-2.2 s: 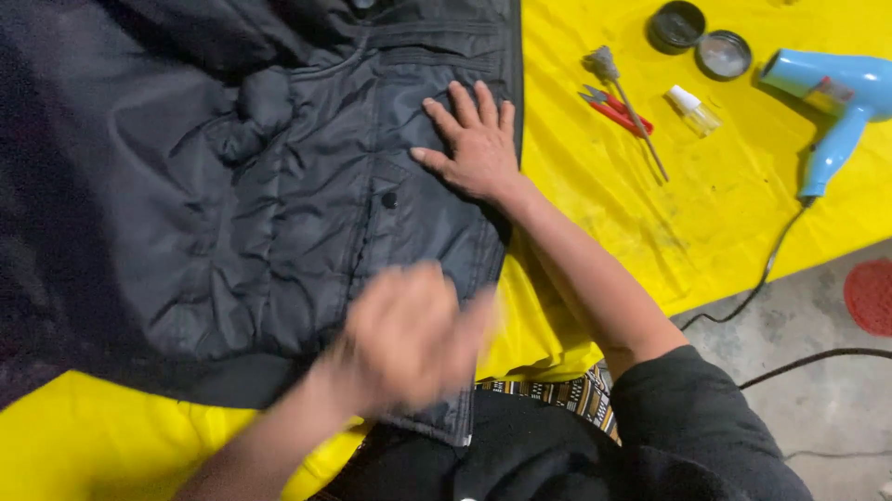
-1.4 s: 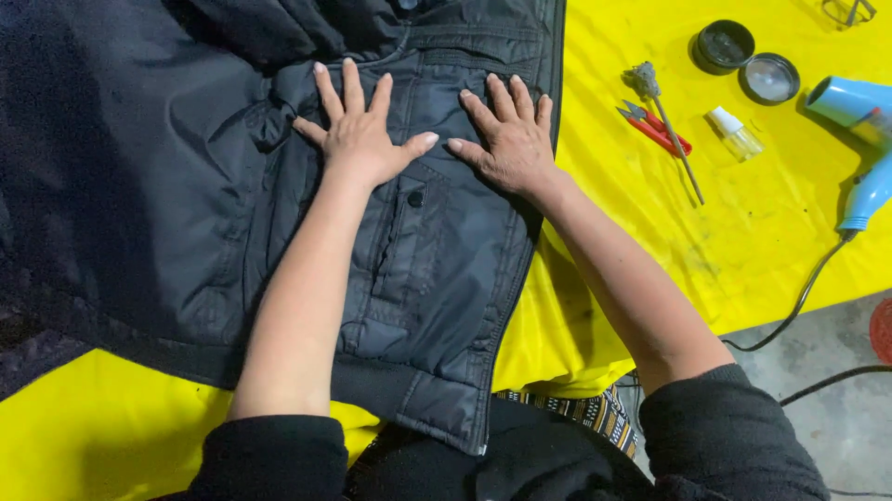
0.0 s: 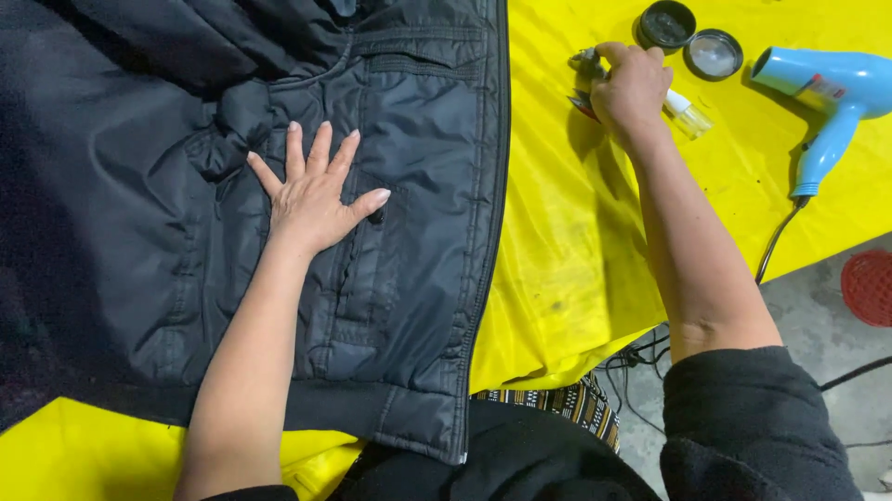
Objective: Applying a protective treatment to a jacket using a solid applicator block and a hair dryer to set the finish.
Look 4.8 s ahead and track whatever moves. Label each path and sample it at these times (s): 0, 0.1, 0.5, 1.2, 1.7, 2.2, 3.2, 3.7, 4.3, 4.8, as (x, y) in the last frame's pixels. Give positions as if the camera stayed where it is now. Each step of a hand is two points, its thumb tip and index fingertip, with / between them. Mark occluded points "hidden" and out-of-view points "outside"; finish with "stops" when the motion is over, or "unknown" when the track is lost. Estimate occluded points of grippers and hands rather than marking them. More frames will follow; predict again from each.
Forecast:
wooden stick with gray cloth applicator tip: (608, 81) (608, 62) (721, 54) (660, 3) (505, 238) (448, 266) (374, 268) (338, 118) (351, 161) (281, 200)
right hand: (604, 81)/(597, 50) (614, 68)/(603, 37) (696, 46)/(690, 9) (657, 12)/outside (466, 235)/(457, 230) (418, 261)/(398, 254) (382, 261)/(358, 259) (384, 113)/(365, 100) (344, 143)/(327, 128) (290, 189)/(272, 182)

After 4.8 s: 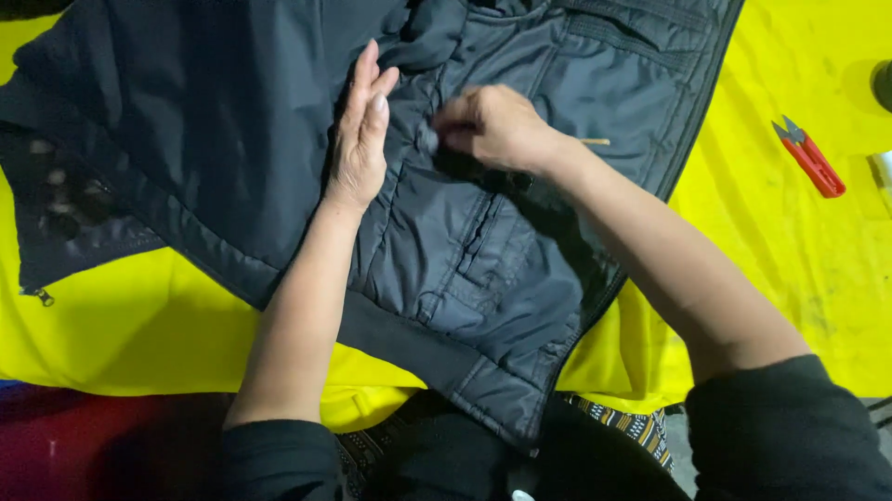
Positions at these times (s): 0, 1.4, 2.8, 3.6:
wooden stick with gray cloth applicator tip: (505, 139) (530, 222) (685, 195) (690, 255)
left hand: (378, 104)/(372, 52) (432, 146)/(433, 96) (433, 141)/(432, 93) (428, 129)/(428, 92)
right hand: (451, 126)/(435, 113) (470, 223)/(453, 211) (648, 182)/(629, 165) (656, 241)/(640, 226)

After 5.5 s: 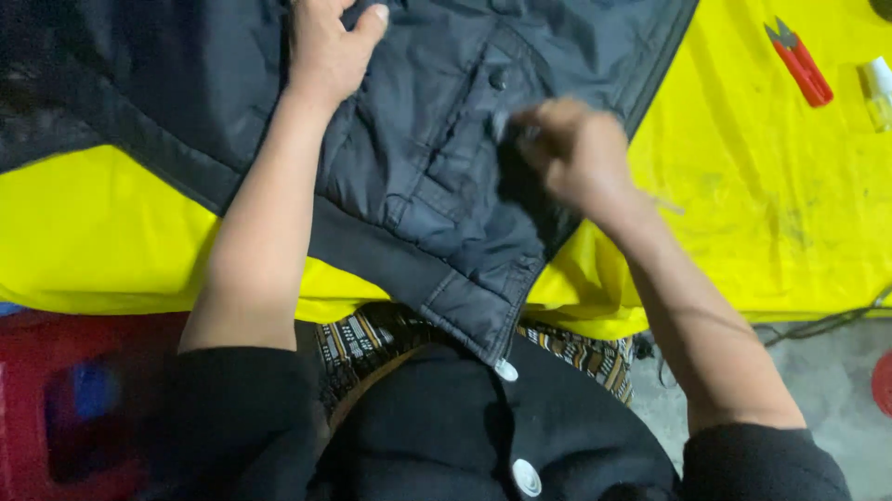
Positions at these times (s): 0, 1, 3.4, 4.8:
wooden stick with gray cloth applicator tip: (574, 163) (462, 129) hidden (428, 54)
left hand: (382, 12)/outside (382, 222)/(344, 183) (393, 220)/(391, 185) (388, 222)/(380, 191)
right hand: (524, 160)/(518, 156) (404, 142)/(385, 127) outside (395, 55)/(366, 7)

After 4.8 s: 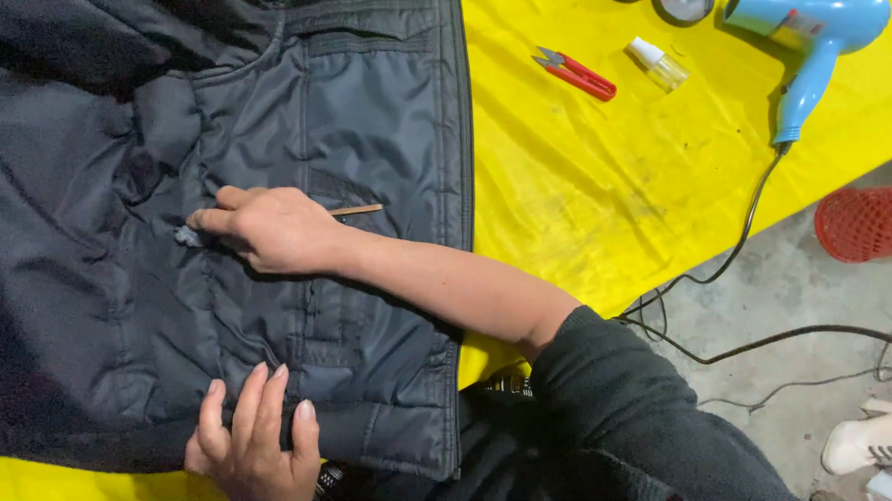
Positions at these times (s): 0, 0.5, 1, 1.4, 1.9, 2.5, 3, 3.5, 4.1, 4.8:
wooden stick with gray cloth applicator tip: (273, 223) (258, 239) (14, 332) outside outside (104, 337) (192, 229) (227, 222) (435, 129) (651, 33)
left hand: (302, 402)/(282, 374) (302, 399)/(280, 370) (291, 407)/(265, 375) (284, 412)/(264, 376) (289, 412)/(266, 380) (294, 405)/(272, 376) (295, 404)/(274, 375) (299, 402)/(276, 373) (305, 403)/(283, 378) (303, 405)/(275, 415)
right hand: (242, 241)/(192, 219) (227, 241)/(203, 234) (215, 228)/(212, 220) (180, 247)/(169, 234) (203, 213)/(175, 202) (242, 223)/(217, 216) (274, 160)/(242, 152) (298, 166)/(277, 155) (512, 4)/outside (510, 2)/outside

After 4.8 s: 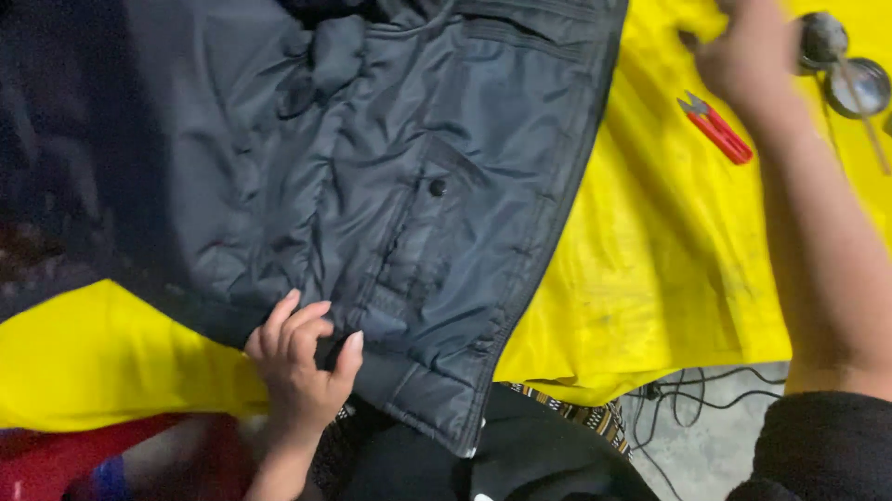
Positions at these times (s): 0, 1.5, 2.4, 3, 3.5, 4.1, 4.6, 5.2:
blue hair dryer: outside outside outside outside outside outside outside (816, 63)
left hand: (355, 335)/(330, 334) (277, 367)/(241, 330) (376, 175)/(339, 108) (385, 186)/(360, 118) (378, 177)/(345, 107) (383, 178)/(345, 105) (382, 176)/(351, 111) (433, 203)/(455, 162)
right hand: (675, 36)/(701, 29) (681, 121)/(697, 106) (473, 139)/(500, 85) (388, 129)/(392, 64) (573, 104)/(585, 57) outside unknown

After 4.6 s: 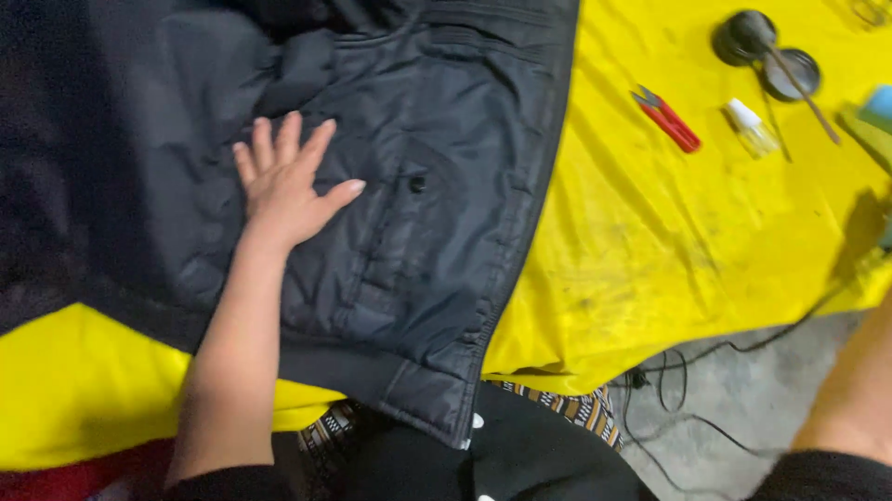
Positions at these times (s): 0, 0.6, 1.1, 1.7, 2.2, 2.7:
blue hair dryer: (859, 105) (744, 55) (593, 22) (467, 84) (704, 46) (725, 46)
left hand: (358, 185)/(323, 124) (410, 207)/(429, 167) (337, 140)/(319, 79) (306, 106)/(306, 74) (430, 274)/(424, 203) (443, 315)/(438, 242)

